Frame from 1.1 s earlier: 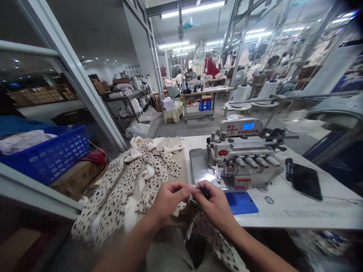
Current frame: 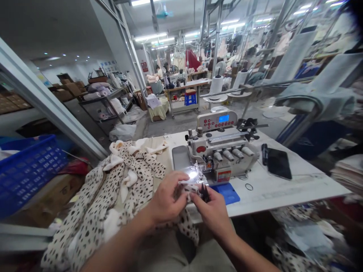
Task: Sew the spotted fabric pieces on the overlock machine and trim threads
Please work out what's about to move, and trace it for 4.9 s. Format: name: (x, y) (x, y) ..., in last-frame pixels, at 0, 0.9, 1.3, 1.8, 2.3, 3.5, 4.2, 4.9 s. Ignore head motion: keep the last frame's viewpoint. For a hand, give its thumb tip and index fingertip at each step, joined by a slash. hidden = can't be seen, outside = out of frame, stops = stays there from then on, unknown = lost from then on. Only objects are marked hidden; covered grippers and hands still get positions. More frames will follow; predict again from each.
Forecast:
black thread snips: (204, 193) (204, 194) (205, 195) (212, 192) (215, 192) hidden hidden hidden
spotted cream fabric strip: (186, 219) (178, 216) (180, 216) (187, 211) (201, 189) (203, 185) (202, 181) (202, 178)
spotted cream fabric strip: (142, 200) (155, 219) (157, 220) (167, 216) (166, 190) (165, 194) stops
left hand: (185, 194)/(189, 183) (190, 190)/(187, 189) (190, 190)/(186, 191) (196, 184)/(196, 182) (201, 191)/(206, 186) (200, 190)/(202, 186) (203, 193)/(205, 181) (203, 194)/(204, 183)
right hand: (190, 191)/(188, 189) (191, 192)/(196, 199) (192, 193)/(194, 199) (200, 188)/(201, 196) (205, 187)/(204, 194) (213, 181)/(217, 190) (212, 182)/(214, 188) (220, 186)/(215, 189)

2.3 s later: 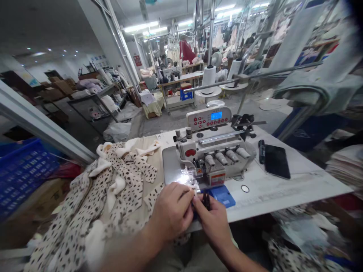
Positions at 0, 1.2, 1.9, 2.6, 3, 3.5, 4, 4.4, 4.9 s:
black thread snips: (206, 201) hidden hidden hidden (210, 198) (217, 201) (225, 204) (230, 207) (237, 229)
spotted cream fabric strip: (192, 198) (194, 192) (193, 188) (192, 186) (174, 233) (172, 206) (202, 192) (197, 227) (188, 235)
spotted cream fabric strip: (153, 200) (152, 204) (150, 203) (151, 206) (150, 223) (149, 242) (133, 242) (94, 266) outside
left hand: (191, 201)/(197, 194) (190, 199)/(193, 194) (193, 202)/(196, 189) (194, 204)/(195, 192) (185, 190)/(183, 181) (167, 188)/(164, 182) (208, 217)/(219, 215) (195, 207)/(194, 200) (176, 201)/(180, 188)
right hand: (195, 196)/(195, 203) (205, 189)/(210, 198) (204, 188)/(207, 195) (213, 193)/(208, 196) (215, 199)/(205, 198) (193, 213)/(187, 216) (210, 198)/(208, 198) (216, 200)/(212, 203) (222, 223)/(220, 231)

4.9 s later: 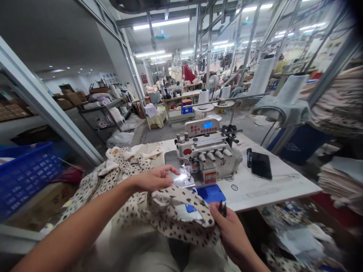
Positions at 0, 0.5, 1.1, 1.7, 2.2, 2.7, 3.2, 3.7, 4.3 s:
black thread snips: (222, 209) (213, 209) (202, 210) (193, 197) (192, 201) (197, 198) (201, 196) stops
spotted cream fabric strip: (184, 212) (172, 208) (174, 193) (178, 195) (180, 201) (188, 209) (190, 204) (186, 183) (184, 176)
left hand: (176, 182)/(179, 178) (161, 177)/(167, 168) (165, 159)/(165, 152) (179, 180)/(174, 166) (176, 184)/(180, 179) (184, 197)/(192, 188) (186, 193)/(191, 185) (189, 197)/(193, 187) (190, 197)/(194, 187)
right hand: (211, 204)/(210, 214) (205, 244)/(204, 243) (187, 211)/(190, 216) (182, 198)/(184, 200) (181, 203)/(179, 201) (186, 197)/(185, 200) (191, 193)/(189, 199) (192, 192)/(189, 199) (193, 191)/(188, 195)

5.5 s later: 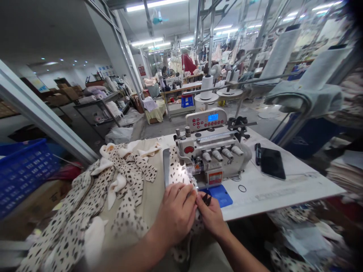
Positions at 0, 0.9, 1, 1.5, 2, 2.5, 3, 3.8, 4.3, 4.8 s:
spotted cream fabric strip: (183, 178) (186, 182) (187, 182) (192, 195) (192, 197) (191, 192) (186, 178) (182, 173) (183, 173) (179, 174)
spotted cream fabric strip: (128, 220) (128, 220) (128, 220) (128, 220) (128, 220) (128, 220) (128, 220) (128, 220) (128, 220) (161, 216)
left hand: (194, 205)/(197, 192) (189, 198)/(195, 187) (189, 197)/(195, 190) (189, 192)/(193, 186) (188, 191)/(192, 182) (185, 194)/(189, 187) (184, 194)/(190, 190) (188, 192)/(193, 189) (188, 192)/(191, 192) (158, 199)/(162, 193)
right hand: (196, 195)/(191, 200) (195, 200)/(192, 199) (192, 207)/(192, 201) (191, 201)/(189, 199) (192, 197)/(188, 198) (189, 199)/(187, 202) (188, 197)/(186, 201) (190, 196)/(191, 202) (188, 198)/(189, 203) (187, 199)/(187, 202)

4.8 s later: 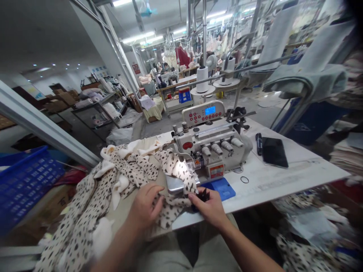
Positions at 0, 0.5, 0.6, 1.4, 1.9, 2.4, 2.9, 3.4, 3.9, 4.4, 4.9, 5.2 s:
spotted cream fabric strip: (180, 171) (182, 173) (183, 173) (178, 166) (173, 161) (171, 159) (167, 157) (164, 157) (162, 154) (162, 152) stops
spotted cream fabric strip: (164, 213) (154, 215) (161, 221) (192, 224) (195, 219) (193, 214) (197, 209) (198, 206) (183, 171) (178, 167) stops
left hand: (160, 197)/(164, 190) (183, 239)/(183, 239) (206, 266)/(203, 257) (189, 191)/(195, 186) (188, 186)/(192, 182) (188, 186)/(192, 178) (194, 193)/(199, 184) stops
right hand: (190, 194)/(189, 197) (192, 199)/(192, 197) (191, 201)/(191, 198) (191, 204)/(192, 208) (193, 195)/(191, 200) (196, 193)/(191, 196) (198, 190)/(195, 197) stops

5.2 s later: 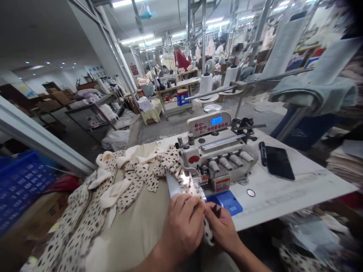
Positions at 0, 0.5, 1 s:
spotted cream fabric strip: (164, 163) (162, 162) (157, 167)
spotted cream fabric strip: (186, 184) (182, 177) (174, 166)
left hand: (201, 215)/(206, 205) (196, 208)/(202, 198) (182, 188)/(185, 184)

